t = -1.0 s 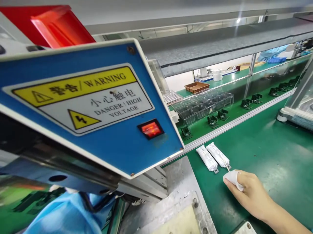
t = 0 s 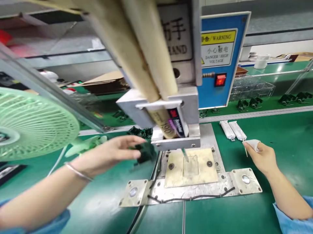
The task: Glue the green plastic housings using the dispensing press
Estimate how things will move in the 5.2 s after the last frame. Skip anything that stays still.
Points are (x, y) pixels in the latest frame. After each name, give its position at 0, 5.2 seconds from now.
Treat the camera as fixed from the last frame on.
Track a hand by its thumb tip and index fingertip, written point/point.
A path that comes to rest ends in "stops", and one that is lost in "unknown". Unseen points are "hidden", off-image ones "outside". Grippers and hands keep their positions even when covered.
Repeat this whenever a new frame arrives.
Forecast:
white wiping cloth: (252, 145) (245, 137)
green plastic housing: (145, 153) (189, 165)
right hand: (244, 143)/(248, 151) (236, 136)/(240, 138)

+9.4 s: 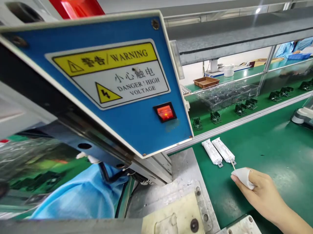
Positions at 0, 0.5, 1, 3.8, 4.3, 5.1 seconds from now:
white wiping cloth: (243, 177) (244, 174) (245, 171) (221, 174) (222, 173) (223, 171)
right hand: (234, 177)/(241, 188) (235, 175)/(246, 186) (235, 172)/(251, 182) (212, 178)/(221, 181) unknown

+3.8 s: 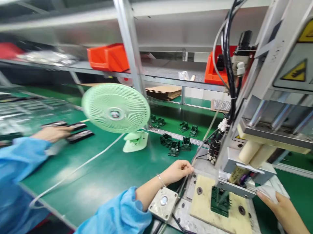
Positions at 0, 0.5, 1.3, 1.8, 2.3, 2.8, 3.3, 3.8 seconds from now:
white wiping cloth: (268, 194) (270, 193) (274, 192) (276, 193) (279, 199) (278, 199) (289, 194) hidden
green plastic housing: (220, 201) (220, 201) (220, 201) (220, 201) (220, 201) (222, 196) outside outside

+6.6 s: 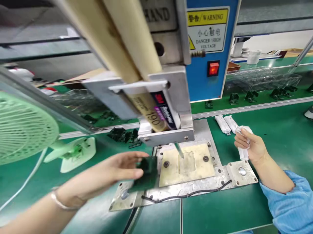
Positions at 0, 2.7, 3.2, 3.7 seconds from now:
white wiping cloth: (244, 142) (232, 136) (230, 134) (229, 133)
green plastic housing: (145, 173) (191, 160) stops
left hand: (149, 165)/(150, 156) (154, 140)/(153, 143) (154, 140)/(153, 143) (151, 142)/(153, 144)
right hand: (240, 130)/(246, 137) (224, 137)/(230, 138) (223, 137)/(226, 137) (222, 138)/(227, 138)

